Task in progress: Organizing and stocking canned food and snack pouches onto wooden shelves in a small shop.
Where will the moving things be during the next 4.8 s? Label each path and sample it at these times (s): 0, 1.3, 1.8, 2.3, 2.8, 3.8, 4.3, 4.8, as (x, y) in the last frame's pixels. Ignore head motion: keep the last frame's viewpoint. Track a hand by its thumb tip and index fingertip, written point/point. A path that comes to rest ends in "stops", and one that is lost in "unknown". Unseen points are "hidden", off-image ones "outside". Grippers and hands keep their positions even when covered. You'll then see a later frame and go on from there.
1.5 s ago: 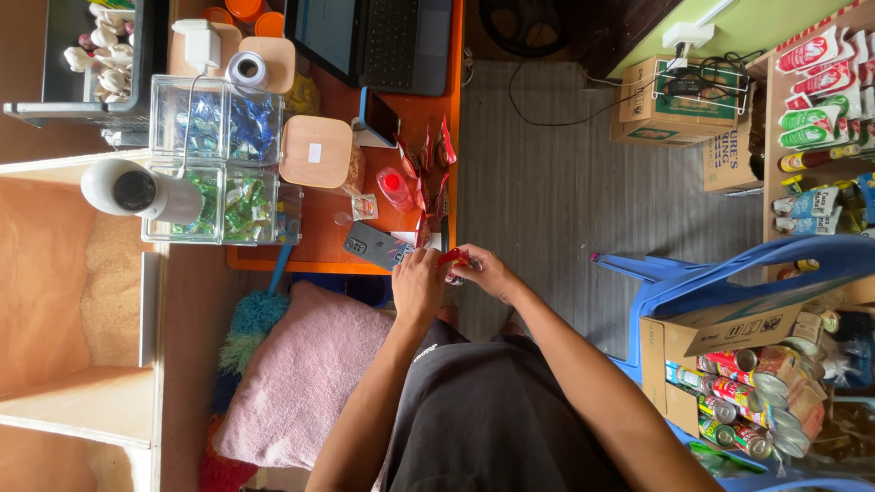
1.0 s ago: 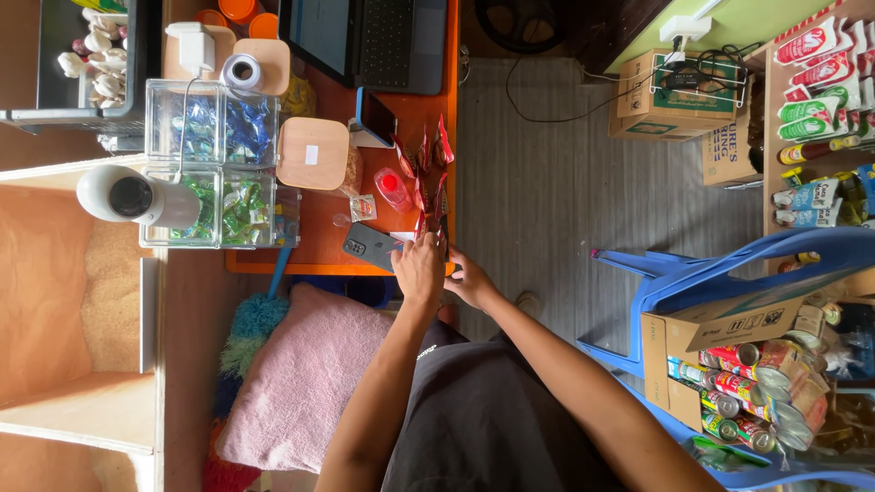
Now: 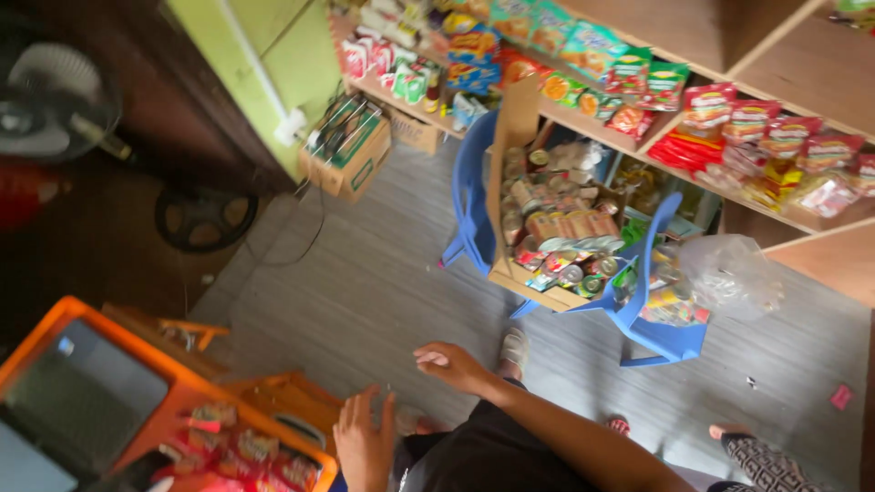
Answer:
left hand: (390, 396)/(375, 387) (573, 258)/(571, 243) (638, 191)/(635, 164) outside outside outside outside outside
right hand: (422, 366)/(416, 354) (812, 214)/(796, 207) (767, 183)/(768, 164) outside outside outside outside outside

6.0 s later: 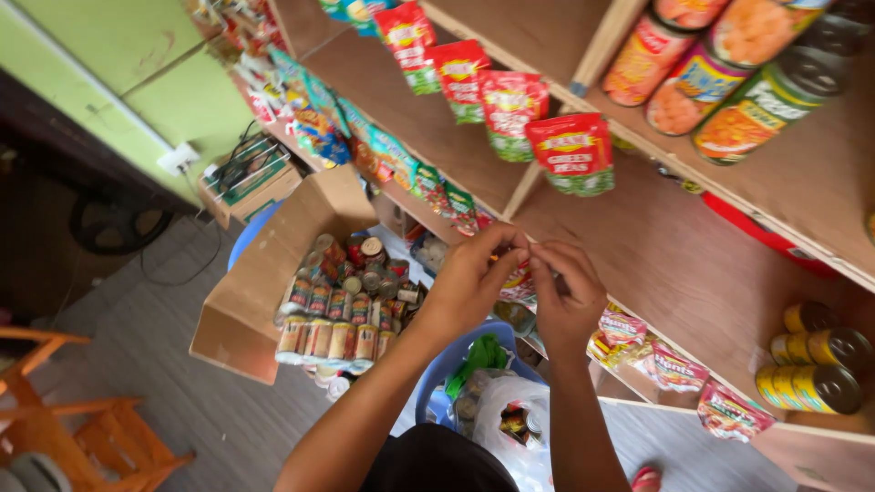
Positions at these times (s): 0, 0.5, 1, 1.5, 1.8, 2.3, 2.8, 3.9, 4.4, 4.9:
red green peas pouch: (517, 277) (305, 373) outside outside outside outside outside outside outside hidden
left hand: (521, 254)/(522, 249) (286, 362)/(288, 348) outside outside outside outside outside outside outside (214, 437)/(200, 435)
right hand: (538, 258)/(538, 247) (309, 350)/(304, 342) outside outside outside outside outside (219, 473)/(214, 471) (288, 403)/(286, 402) (494, 309)/(494, 302)

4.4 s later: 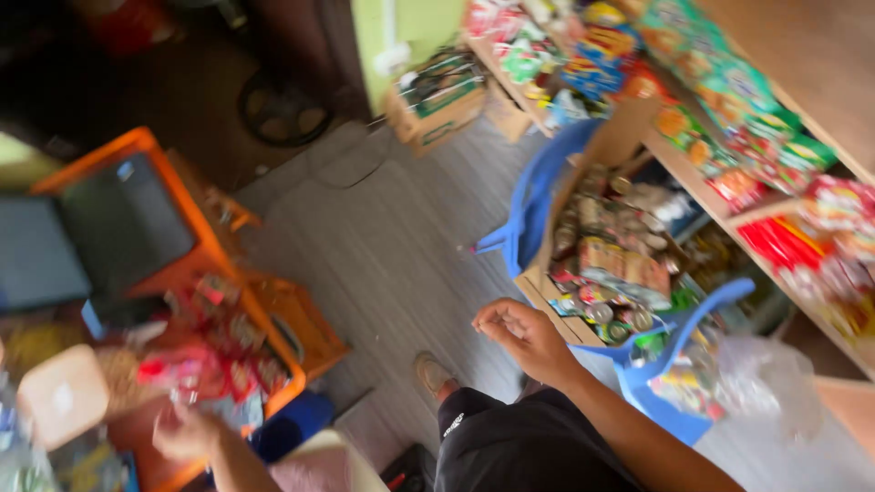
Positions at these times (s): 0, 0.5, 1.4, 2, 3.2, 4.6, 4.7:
left hand: (172, 399)/(161, 414) (399, 342)/(387, 338) (720, 301)/(718, 289) (760, 249)/(759, 237) (734, 248)/(734, 235) outside outside
right hand: (487, 327)/(483, 325) (733, 265)/(732, 257) outside outside outside outside outside

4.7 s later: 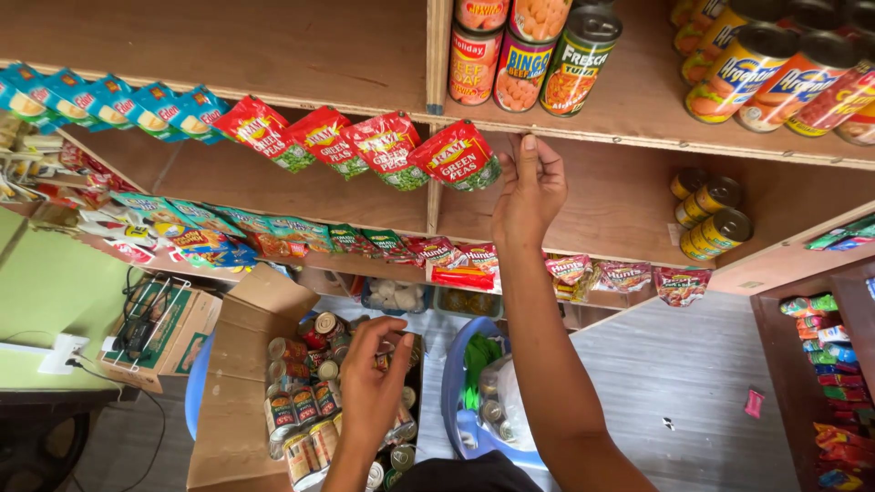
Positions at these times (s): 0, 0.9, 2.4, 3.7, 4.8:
red green peas pouch: (458, 156) (462, 162) (442, 235) (433, 261) (431, 262)
left hand: (407, 338)/(402, 325) (458, 135)/(444, 128) (433, 203)/(440, 198) (425, 228)/(431, 225) (418, 234)/(419, 230)
right hand: (532, 142)/(533, 141) (472, 132)/(463, 137) (441, 203)/(438, 190) (439, 237)/(434, 224) (499, 163)/(502, 156)

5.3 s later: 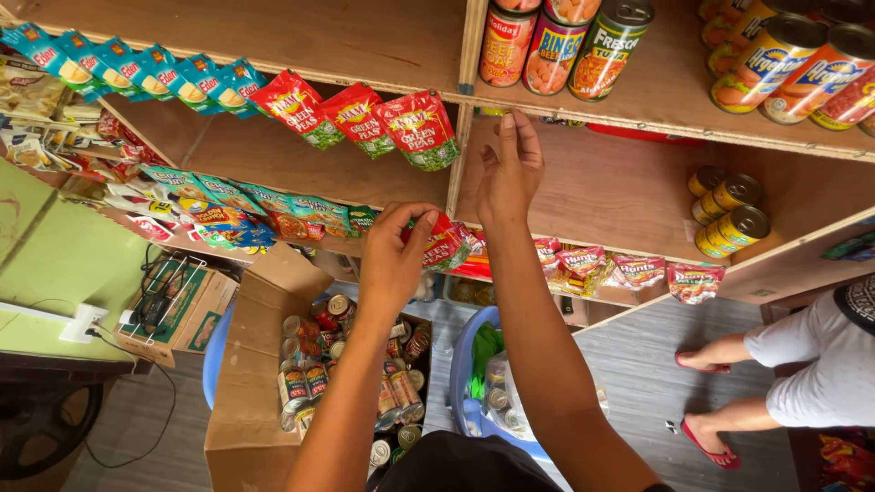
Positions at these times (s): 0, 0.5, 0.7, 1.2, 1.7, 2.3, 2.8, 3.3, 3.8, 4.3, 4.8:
red green peas pouch: (440, 242) (443, 239) (444, 240) (433, 252) (367, 312) outside outside outside outside outside hidden
left hand: (432, 212)/(433, 209) (435, 211)/(436, 207) (436, 213)/(437, 208) (420, 226)/(422, 223) (350, 288)/(351, 280) outside outside outside outside outside outside
right hand: (510, 122)/(514, 113) (518, 123)/(522, 115) (520, 123)/(523, 120) (518, 121)/(519, 117) (498, 133)/(503, 130) outside outside outside outside outside outside

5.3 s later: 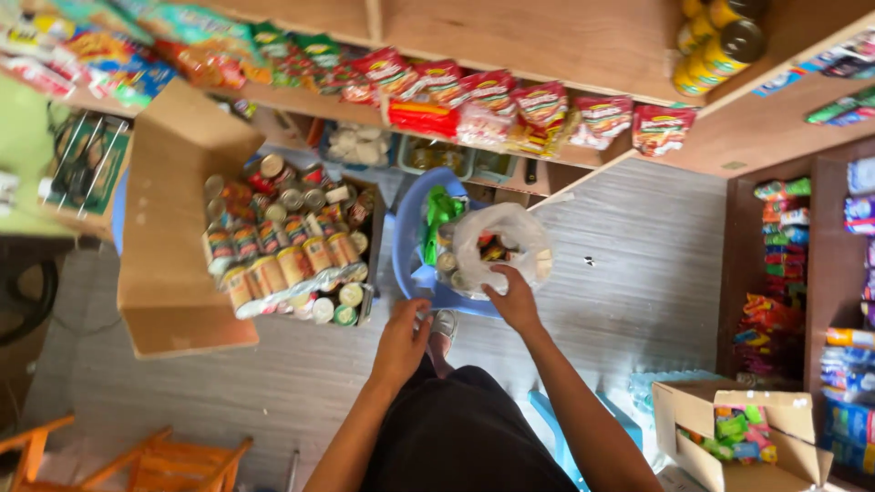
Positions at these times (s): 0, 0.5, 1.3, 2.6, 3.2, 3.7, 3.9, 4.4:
white plastic bag: (499, 249) (503, 241) (493, 240) (489, 229) (500, 228) (543, 187) stops
short yellow can: hidden hidden hidden hidden (493, 245) (563, 201) (595, 182) (652, 65)
left hand: (427, 318)/(425, 300) (493, 262)/(486, 248) (460, 234)/(451, 239) (504, 251)/(503, 239) (510, 252)/(505, 231) (583, 217)/(569, 171) (611, 203)/(597, 160) (652, 87)/(653, 50)
right hand: (483, 287)/(493, 267) (477, 286)/(479, 279) (488, 250)/(484, 246) (503, 280)/(503, 259) (519, 283)/(516, 264) (577, 216)/(564, 198) (613, 191)/(597, 171) (659, 176)/(653, 152)

